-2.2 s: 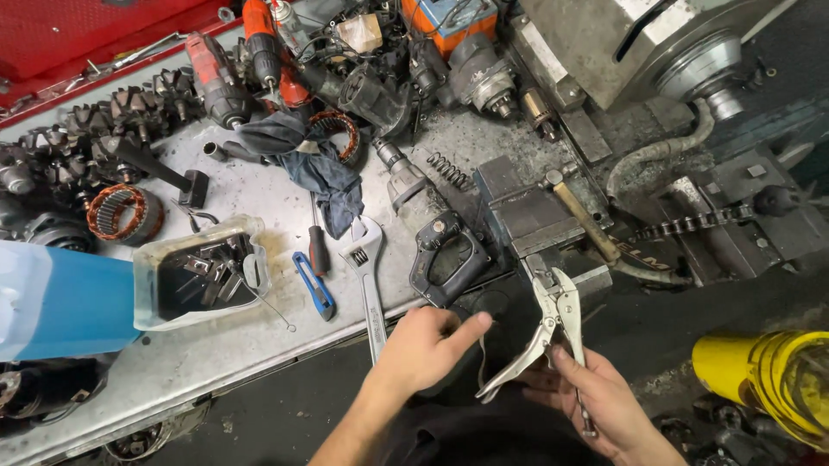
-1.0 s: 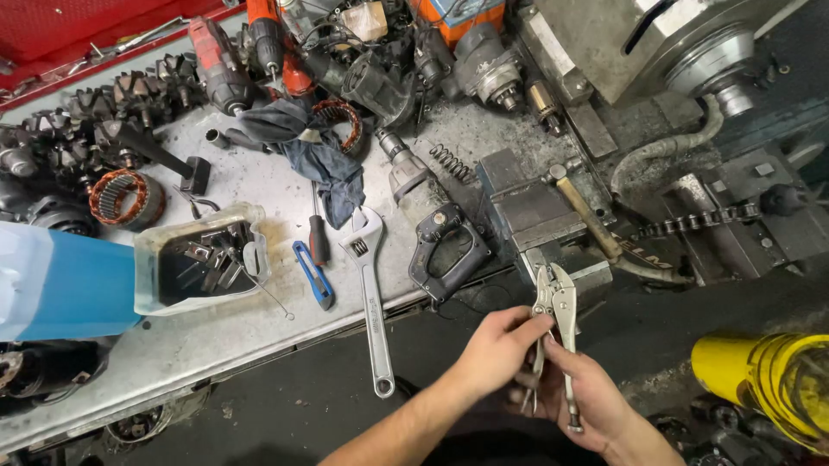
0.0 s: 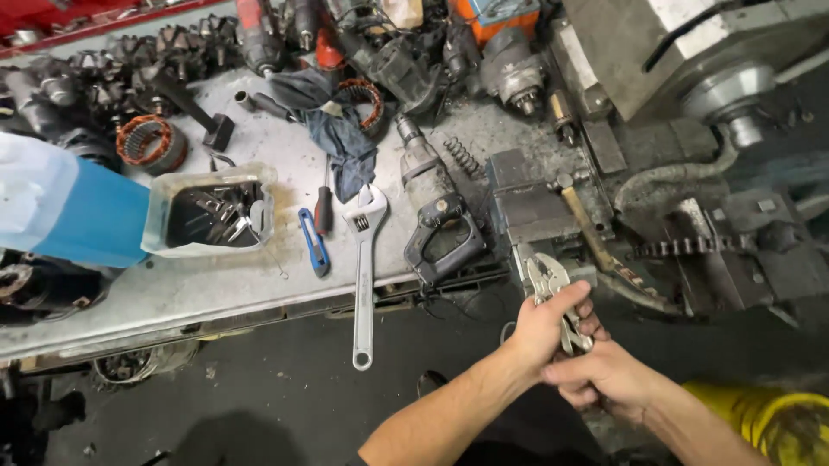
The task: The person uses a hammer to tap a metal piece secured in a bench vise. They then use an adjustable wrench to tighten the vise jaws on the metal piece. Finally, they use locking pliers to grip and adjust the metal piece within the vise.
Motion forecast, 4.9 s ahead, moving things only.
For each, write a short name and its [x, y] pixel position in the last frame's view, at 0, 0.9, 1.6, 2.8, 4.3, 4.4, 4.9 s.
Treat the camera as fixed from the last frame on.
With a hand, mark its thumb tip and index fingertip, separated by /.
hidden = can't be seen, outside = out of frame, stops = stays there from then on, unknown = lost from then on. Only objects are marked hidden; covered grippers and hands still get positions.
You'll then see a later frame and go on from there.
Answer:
silver locking pliers: [565, 317] [632, 263] [496, 359] [573, 316] [552, 317] [554, 318] [555, 324]
left hand: [582, 287]/[577, 306] [628, 220]/[642, 244] [522, 370]/[534, 355] [601, 332]/[602, 334] [577, 313]/[576, 330] [575, 314]/[580, 330] [577, 336]/[580, 346]
right hand: [553, 371]/[574, 376] [688, 290]/[664, 277] [577, 393]/[569, 383] [615, 394]/[597, 408] [564, 401]/[572, 401] [568, 398]/[575, 400] [579, 408]/[565, 428]

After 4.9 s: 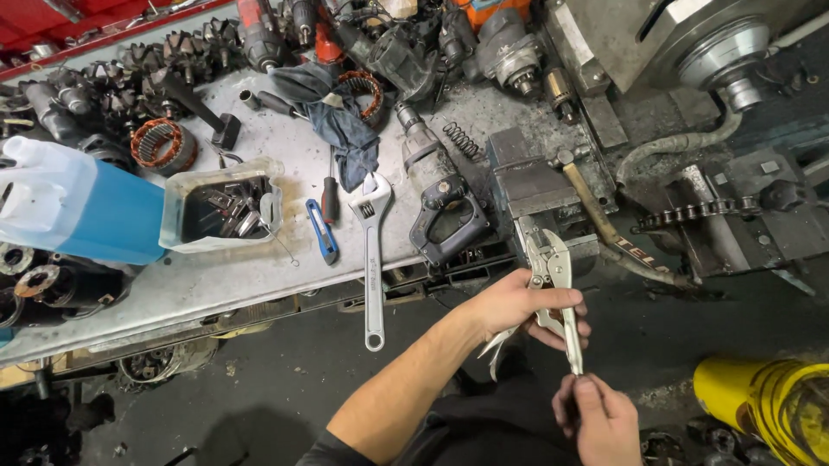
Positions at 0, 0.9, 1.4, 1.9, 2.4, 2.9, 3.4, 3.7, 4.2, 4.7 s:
silver locking pliers: [554, 290] [553, 288] [554, 288] [553, 286] [553, 285] [529, 273] [534, 278] [543, 284] stops
left hand: [575, 296]/[578, 308] [571, 291]/[571, 300] [576, 286]/[573, 295] [580, 280]/[573, 294] [576, 272]/[570, 286] [553, 261]/[547, 278] [539, 295]/[557, 291] [549, 303]/[567, 295] [555, 281]/[560, 288] [550, 275]/[555, 276]
right hand: [582, 373]/[568, 394] [578, 365]/[558, 395] [579, 365]/[559, 389] [581, 362]/[570, 391] [560, 308]/[517, 327] [533, 313]/[496, 314] [545, 331]/[506, 317] [563, 351]/[520, 321] [545, 329]/[511, 313] [540, 321]/[502, 315]

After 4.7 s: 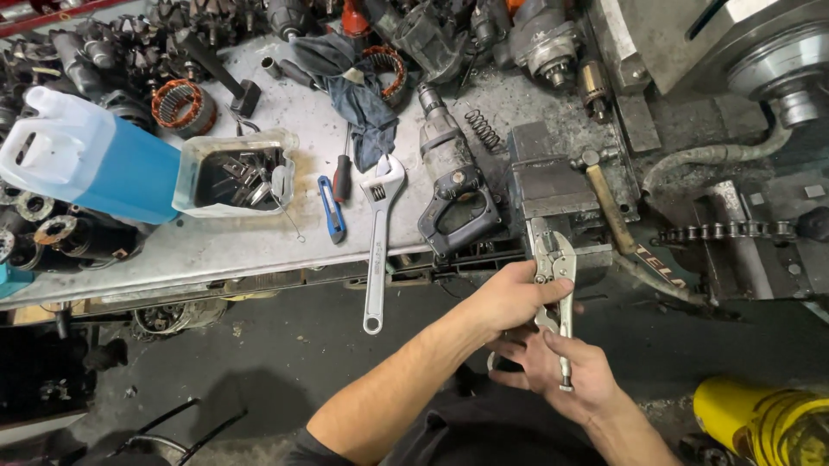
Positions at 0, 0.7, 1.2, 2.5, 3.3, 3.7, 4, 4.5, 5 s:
left hand: [567, 283]/[572, 284] [563, 277]/[567, 277] [562, 278]/[566, 277] [572, 325]/[573, 318] [575, 317]/[572, 326] [577, 317]/[572, 328] [579, 316]/[573, 329] [583, 318]/[578, 329] [578, 312]/[578, 322]
right hand: [550, 330]/[510, 318] [537, 332]/[513, 318] [535, 335]/[515, 323] [517, 346]/[506, 346] [528, 333]/[522, 344] [532, 329]/[527, 343] [537, 328]/[531, 343] [539, 332]/[536, 345] [538, 331]/[540, 335]

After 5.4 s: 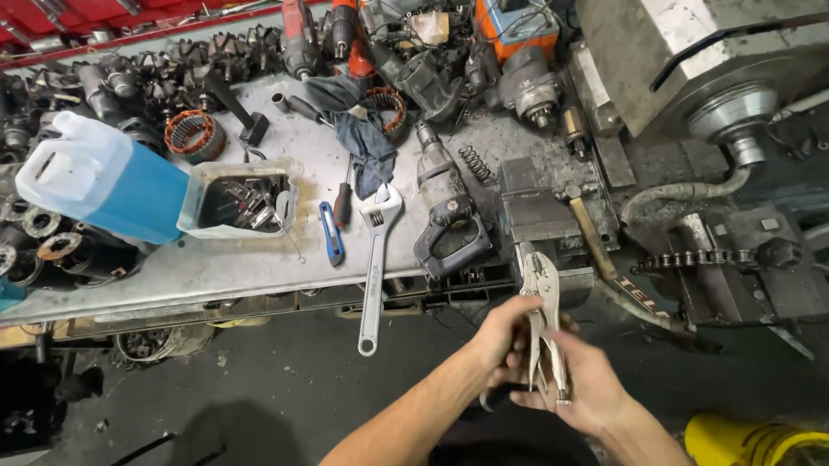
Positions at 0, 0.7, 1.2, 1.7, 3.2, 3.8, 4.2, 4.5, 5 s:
silver locking pliers: [544, 317] [573, 305] [574, 306] [580, 309] [583, 302] [607, 290] [600, 275] stops
left hand: [533, 300]/[553, 331] [601, 294]/[602, 310] [602, 291]/[604, 296] [605, 287]/[615, 299] [592, 263]/[595, 274] [643, 309]/[655, 280] [634, 293]/[623, 292] [634, 287]/[621, 284] [638, 280]/[627, 279]
right hand: [547, 329]/[521, 347] [576, 372]/[585, 374] [599, 376]/[608, 367] [615, 376]/[621, 368] [614, 340]/[627, 306] [634, 330]/[650, 308] [636, 300]/[647, 309] [642, 296]/[651, 302] [653, 289]/[658, 286]

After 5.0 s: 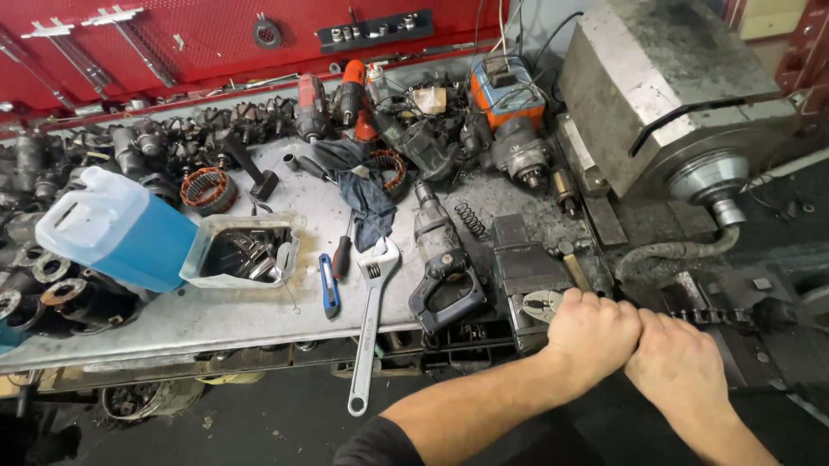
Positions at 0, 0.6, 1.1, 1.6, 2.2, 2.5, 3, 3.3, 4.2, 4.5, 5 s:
silver locking pliers: [583, 317] [586, 323] [584, 338] [581, 344] [563, 367] [542, 377] [512, 357] [511, 360] [562, 333] [524, 345] [559, 335]
left hand: [622, 324]/[612, 323] [625, 327]/[616, 327] [618, 356]/[609, 354] [612, 366]/[607, 362] [538, 408]/[547, 362] [568, 392]/[569, 396] [527, 389]/[516, 394] [533, 358]/[540, 364] [582, 304]/[577, 322] [560, 351]/[543, 359] [591, 315]/[582, 329]
right hand: [638, 333]/[642, 331] [641, 335]/[645, 335] [619, 372]/[637, 367] [607, 400]/[643, 388] [567, 400]/[560, 412] [530, 443]/[547, 438] [474, 402]/[486, 401] [489, 393]/[486, 399] [589, 411]/[607, 402] [489, 398]/[506, 399] [576, 409]/[597, 406]

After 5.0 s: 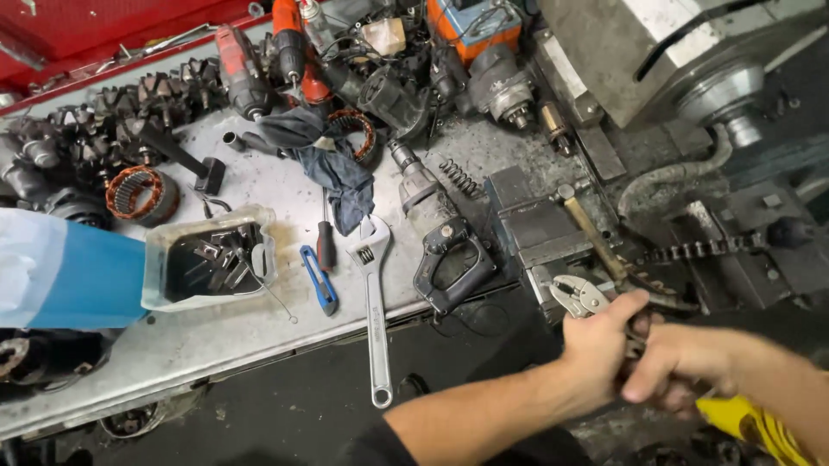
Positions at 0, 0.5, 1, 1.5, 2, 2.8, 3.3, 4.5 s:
silver locking pliers: [607, 318] [626, 315] [637, 319] [614, 288] [604, 277] [576, 225] [580, 210] [521, 248]
left hand: [647, 298]/[641, 316] [645, 278]/[648, 294] [680, 352]/[677, 356] [660, 297]/[653, 295] [647, 280]/[646, 278] [642, 191]/[615, 206] [637, 172]/[620, 184] [442, 231]/[445, 233]
right hand: [635, 392]/[657, 385] [645, 380]/[668, 362] [694, 337]/[704, 338] [677, 293]/[682, 289] [663, 266]/[667, 264] [586, 174]/[584, 168] [642, 165]/[624, 117] [433, 253]/[438, 254]

